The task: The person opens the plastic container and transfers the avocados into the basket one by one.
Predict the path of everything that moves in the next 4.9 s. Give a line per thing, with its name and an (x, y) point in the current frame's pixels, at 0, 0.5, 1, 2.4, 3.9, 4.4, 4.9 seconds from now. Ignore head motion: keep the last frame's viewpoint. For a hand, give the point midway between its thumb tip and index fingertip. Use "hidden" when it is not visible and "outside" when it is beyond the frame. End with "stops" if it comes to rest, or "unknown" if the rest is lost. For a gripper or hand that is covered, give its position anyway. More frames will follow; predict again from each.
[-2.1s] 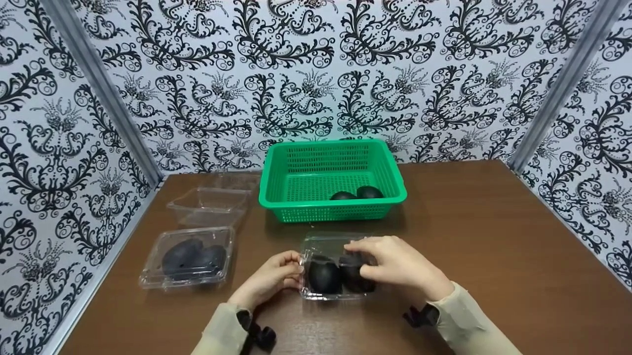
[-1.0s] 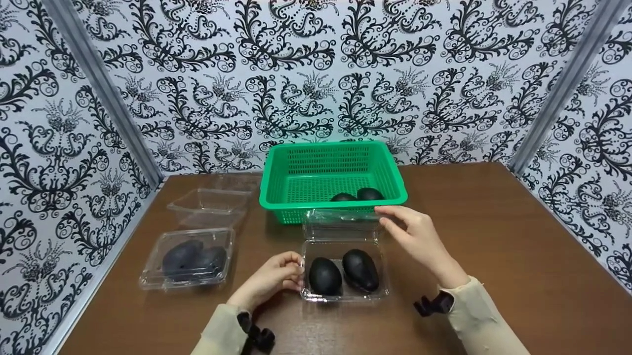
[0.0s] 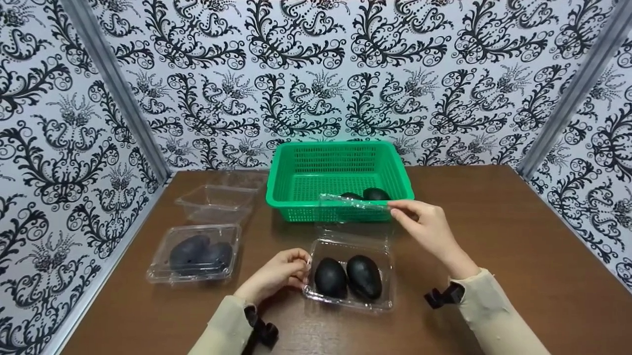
clear plastic clamshell container: (351, 256) (354, 259) (362, 265) (369, 286) (364, 287) (362, 278) (362, 273)
dark pear-shaped avocado: (364, 276) (365, 286) (362, 296) (351, 309) (346, 306) (339, 291) (337, 285)
dark oval avocado: (331, 277) (329, 279) (328, 280) (327, 279) (326, 276) (325, 262) (328, 255)
left hand: (311, 270) (313, 266) (316, 263) (324, 256) (306, 277) (305, 261) (308, 252)
right hand: (393, 211) (405, 214) (421, 225) (445, 274) (438, 294) (439, 295) (438, 302)

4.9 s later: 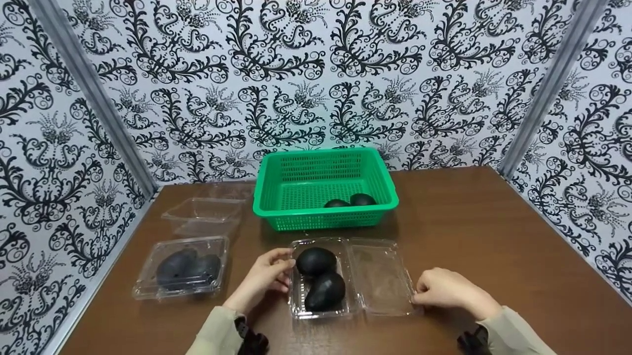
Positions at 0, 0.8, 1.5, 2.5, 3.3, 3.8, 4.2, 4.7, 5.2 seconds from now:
right hand: (426, 303) (421, 302) (420, 288) (338, 278) (323, 287) (320, 289) (318, 291) (322, 290) (323, 285)

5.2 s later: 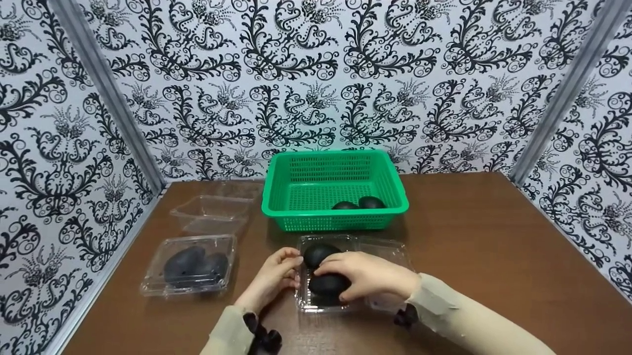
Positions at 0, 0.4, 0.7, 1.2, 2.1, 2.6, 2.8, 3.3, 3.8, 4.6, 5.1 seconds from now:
dark pear-shaped avocado: (330, 284) (332, 281) (332, 275) (335, 268) (336, 248) (334, 233) (334, 225) (332, 211) (330, 197) (324, 178) (319, 174)
right hand: (331, 288) (333, 284) (333, 279) (337, 272) (336, 250) (334, 237) (333, 230) (331, 214) (329, 202) (322, 182) (317, 178)

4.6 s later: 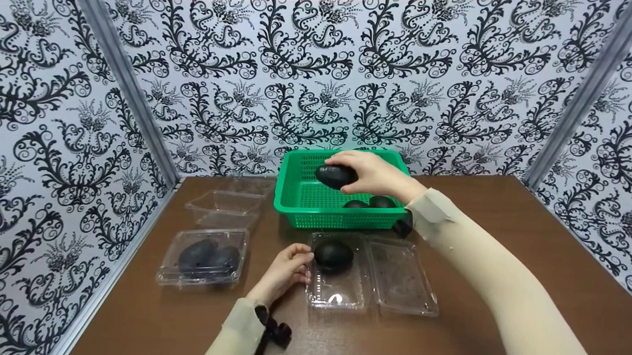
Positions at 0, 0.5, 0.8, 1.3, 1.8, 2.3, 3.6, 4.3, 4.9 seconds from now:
dark pear-shaped avocado: (337, 176) (332, 171) (330, 171) (330, 178) (331, 188) (331, 193) (329, 200) (329, 203) (329, 205)
right hand: (335, 179) (330, 175) (329, 174) (329, 181) (330, 191) (329, 196) (329, 202) (329, 205) (333, 206)

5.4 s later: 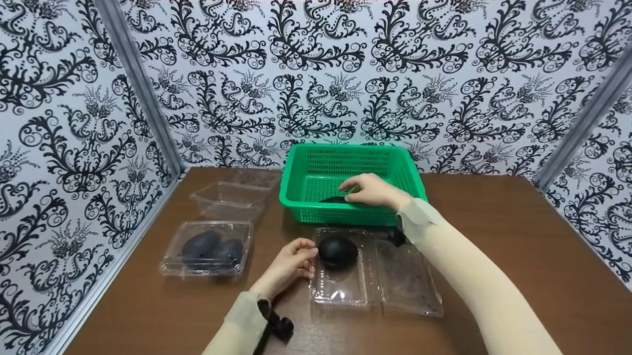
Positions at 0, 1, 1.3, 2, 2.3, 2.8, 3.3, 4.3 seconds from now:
dark oval avocado: (338, 251) (337, 252) (336, 252) (334, 254) (333, 258) (333, 259) (337, 254) (348, 221)
right hand: (345, 197) (336, 254) (336, 256) (332, 258) (331, 262) (331, 264) (335, 260) (345, 228)

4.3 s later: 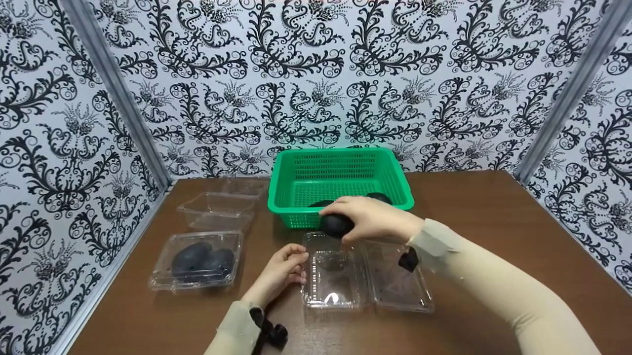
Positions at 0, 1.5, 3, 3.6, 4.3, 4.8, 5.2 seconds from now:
dark oval avocado: (337, 224) (348, 169) (355, 185) (355, 188) stops
right hand: (334, 231) (344, 175) (350, 186) (353, 188) (354, 188) (359, 191) (359, 190)

